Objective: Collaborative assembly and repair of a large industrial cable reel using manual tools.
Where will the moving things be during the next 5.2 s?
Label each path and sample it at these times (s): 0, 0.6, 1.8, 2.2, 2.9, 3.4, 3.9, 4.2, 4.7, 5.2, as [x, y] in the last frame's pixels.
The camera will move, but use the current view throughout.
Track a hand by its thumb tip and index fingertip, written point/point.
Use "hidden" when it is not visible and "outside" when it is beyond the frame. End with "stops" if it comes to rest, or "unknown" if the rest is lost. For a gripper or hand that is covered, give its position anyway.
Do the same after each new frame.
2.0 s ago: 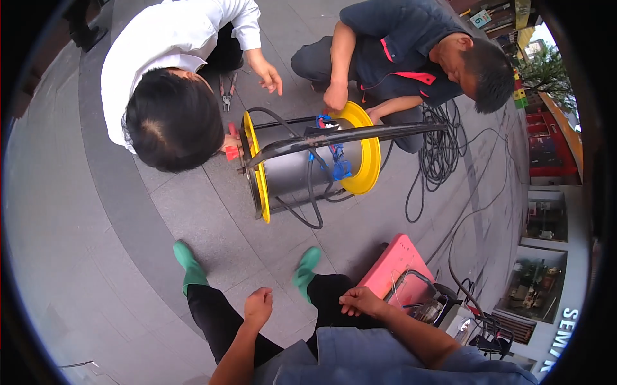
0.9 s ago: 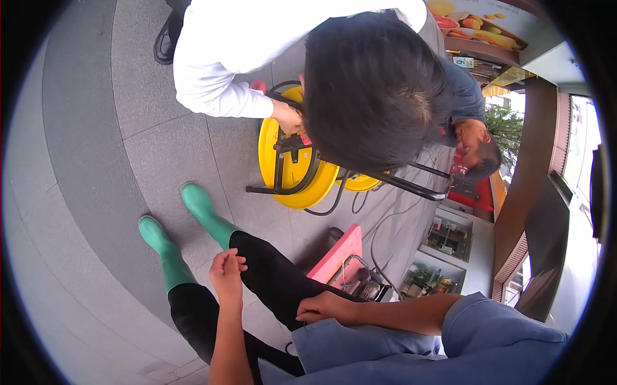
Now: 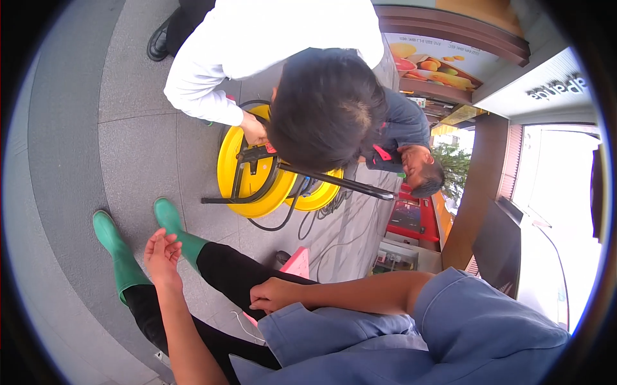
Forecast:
small metal screw: hidden hidden hidden hidden hidden hidden [200, 270] [276, 227] [313, 241] [346, 229]
left hand: [155, 236]/[160, 232] [145, 317]/[143, 311] [152, 313]/[150, 308] [155, 312]/[153, 307] [154, 309]/[152, 305] [154, 305]/[152, 301] [204, 263]/[205, 257] [280, 231]/[280, 227] [312, 244]/[312, 243] [346, 231]/[346, 226]
right hand: [251, 310]/[256, 307] [225, 319]/[233, 321] [233, 317]/[240, 319] [235, 315]/[243, 317] [240, 313]/[247, 311] [244, 311]/[250, 309] [279, 230]/[273, 233] [281, 225]/[271, 220] [315, 239]/[308, 241] [345, 229]/[343, 232]

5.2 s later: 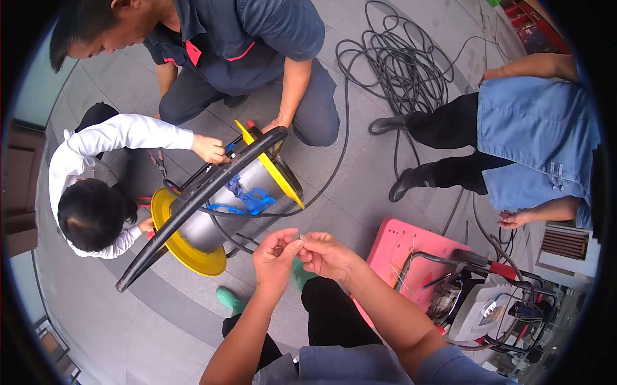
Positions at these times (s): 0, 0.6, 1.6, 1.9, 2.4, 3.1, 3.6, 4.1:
small metal screw: [300, 237] [186, 291] [139, 259] [132, 253] hidden hidden hidden hidden
left hand: [295, 243]/[291, 234] [188, 307]/[191, 304] [147, 321]/[151, 321] [150, 322]/[153, 321] [163, 329]/[166, 328] [184, 344]/[185, 344] stops
right hand: [298, 237]/[296, 245] [186, 288]/[186, 294] [139, 258]/[141, 263] [134, 256]/[136, 257] [180, 317]/[183, 317] [222, 350]/[225, 350] stops

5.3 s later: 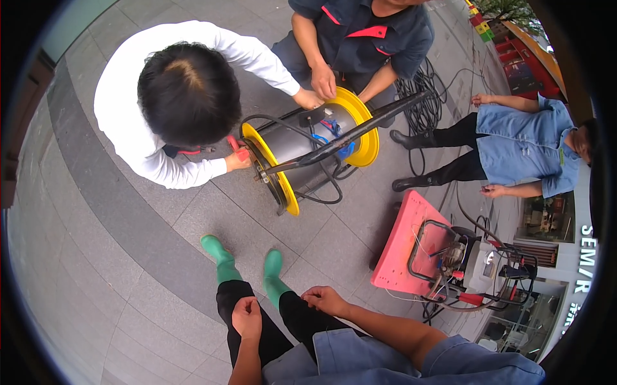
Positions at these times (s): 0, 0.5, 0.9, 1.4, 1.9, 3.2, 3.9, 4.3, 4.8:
left hand: [250, 302]/[251, 301] [252, 302]/[252, 301] [253, 302]/[253, 301] [253, 301]/[254, 300] [255, 301]/[255, 300] [245, 300]/[245, 297] [245, 303]/[232, 294] [247, 303]/[235, 295] [248, 305]/[237, 298]
right hand: [301, 299]/[299, 299] [301, 298]/[298, 299] [300, 298]/[298, 298] [300, 297]/[298, 298] [300, 298]/[297, 298] [355, 224]/[350, 220] [335, 302]/[333, 302] stops

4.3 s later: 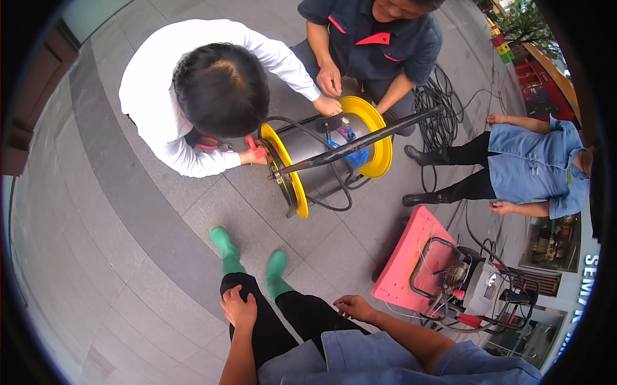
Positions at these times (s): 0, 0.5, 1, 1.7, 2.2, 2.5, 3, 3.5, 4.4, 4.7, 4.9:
right hand: [333, 306]/[330, 306] [331, 307]/[328, 306] [328, 308]/[324, 307] [325, 308]/[322, 307] [323, 307]/[320, 306] [322, 306]/[319, 306] [320, 306]/[318, 306] [319, 304]/[316, 305] [350, 258]/[345, 256] [363, 260]/[355, 257] [392, 263]/[386, 261]

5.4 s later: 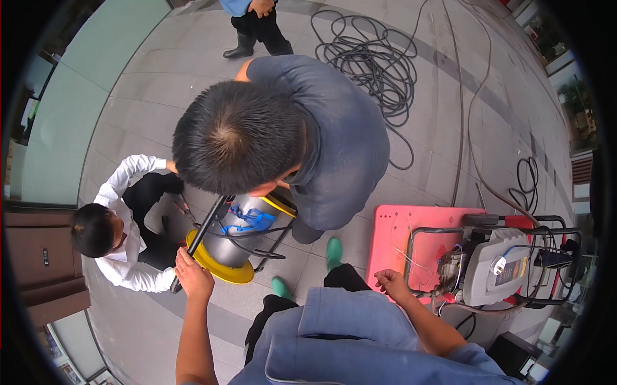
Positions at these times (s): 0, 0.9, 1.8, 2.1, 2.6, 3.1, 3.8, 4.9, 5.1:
left hand: [201, 271]/[177, 249] [184, 273]/[159, 246] [187, 270]/[162, 247] [188, 270]/[162, 248] unknown
right hand: [374, 276]/[371, 277] [323, 305]/[321, 304] stops

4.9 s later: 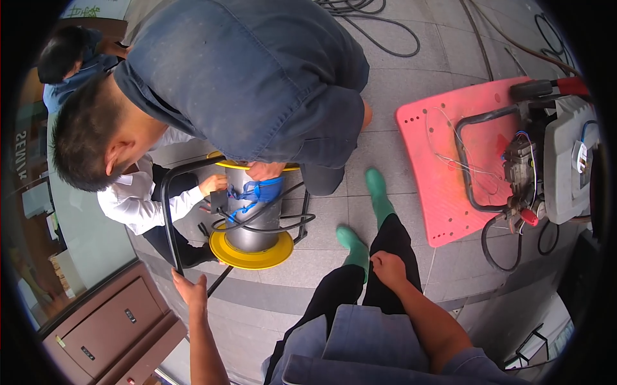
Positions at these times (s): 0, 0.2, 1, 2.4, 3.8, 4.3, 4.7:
yellow cable reel with black frame: [253, 207] [252, 207] [251, 206] [227, 223] [246, 204] [246, 206] [240, 212]
right hand: [372, 259]/[370, 259] [372, 259]/[371, 259] [374, 258]/[373, 259] [248, 264]/[245, 259] [371, 279]/[379, 257] stops

